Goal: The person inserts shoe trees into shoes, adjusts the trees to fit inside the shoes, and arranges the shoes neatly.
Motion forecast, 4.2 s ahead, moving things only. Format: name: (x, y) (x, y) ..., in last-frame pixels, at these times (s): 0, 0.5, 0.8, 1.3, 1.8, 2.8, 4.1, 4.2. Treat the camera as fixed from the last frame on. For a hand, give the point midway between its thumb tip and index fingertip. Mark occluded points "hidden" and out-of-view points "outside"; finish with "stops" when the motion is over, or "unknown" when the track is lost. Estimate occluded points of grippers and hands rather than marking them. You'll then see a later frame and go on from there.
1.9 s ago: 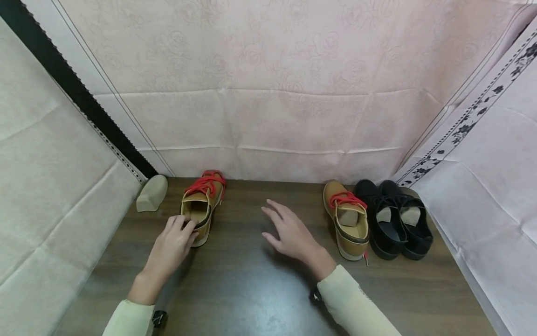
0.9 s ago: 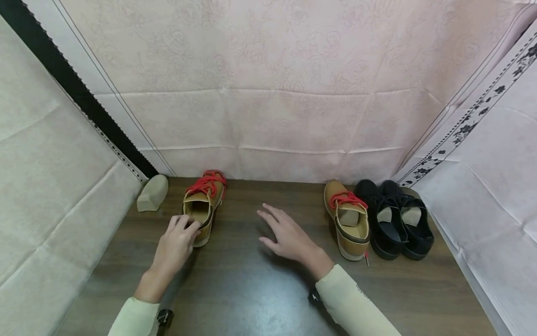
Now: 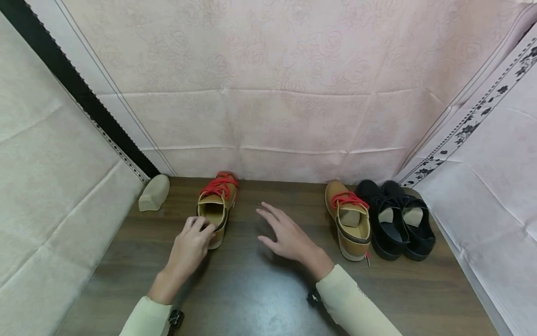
tan shoe with red laces: (216, 204) (221, 206) (226, 207) (234, 208) (244, 210) (266, 213) (275, 221) (277, 221)
left hand: (214, 231) (220, 233) (224, 234) (234, 235) (245, 237) (272, 242) (278, 250) (274, 244)
right hand: (256, 223) (256, 224) (258, 225) (267, 225) (274, 224) (284, 219) stops

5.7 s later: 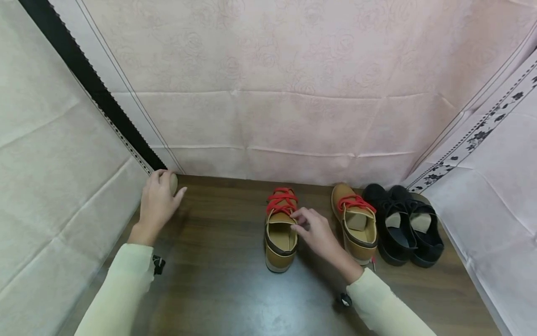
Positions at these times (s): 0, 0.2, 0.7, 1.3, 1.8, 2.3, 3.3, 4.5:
beige shoe tree: (174, 183) (168, 182) (168, 185) (166, 186) (165, 187) (166, 187) (163, 177) (194, 178)
left hand: (177, 180) (168, 179) (165, 186) (161, 192) (159, 193) (159, 194) (159, 183) (179, 184)

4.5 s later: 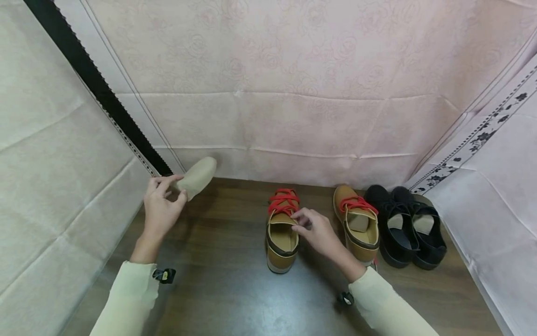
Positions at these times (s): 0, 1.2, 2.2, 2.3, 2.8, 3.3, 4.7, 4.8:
beige shoe tree: (196, 178) (235, 201) (255, 230) (257, 232) (266, 234) (276, 236) (283, 239) (283, 239)
left hand: (181, 184) (217, 201) (241, 224) (243, 225) (255, 226) (269, 230) (285, 237) (284, 236)

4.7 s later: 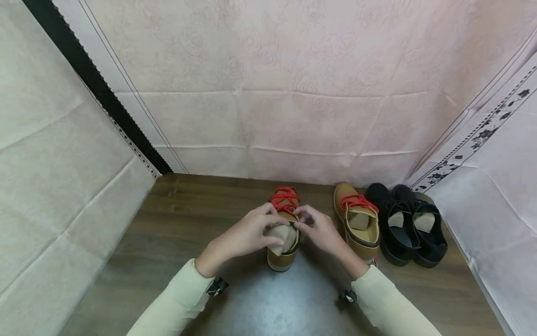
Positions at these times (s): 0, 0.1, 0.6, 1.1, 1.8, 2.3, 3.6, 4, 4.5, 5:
left hand: (284, 236) (284, 235) (287, 236) (289, 233) (290, 229) (290, 227) (283, 223) stops

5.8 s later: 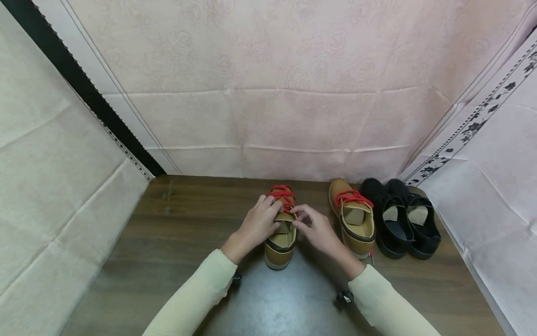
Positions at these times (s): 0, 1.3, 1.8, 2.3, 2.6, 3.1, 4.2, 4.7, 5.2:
tan shoe with red laces: (284, 217) (283, 219) (284, 218) (280, 218) (280, 218) (280, 217) (297, 211) (305, 210) (311, 210)
left hand: (279, 218) (282, 220) (284, 230) (285, 248) (283, 252) (284, 248) (302, 240) (309, 239) (317, 239)
right hand: (290, 218) (290, 220) (298, 220) (307, 221) (309, 224) (314, 225) (330, 222) (340, 221) (349, 223)

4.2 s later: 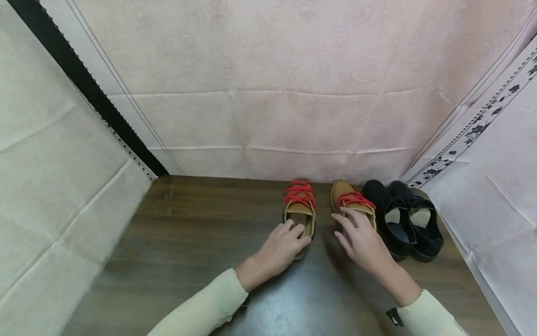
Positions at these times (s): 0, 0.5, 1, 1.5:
tan shoe with red laces: (300, 212) (307, 211) (313, 211) (319, 211)
left hand: (304, 241) (312, 240) (319, 240) (330, 242)
right hand: (332, 224) (342, 222) (351, 225) (354, 224)

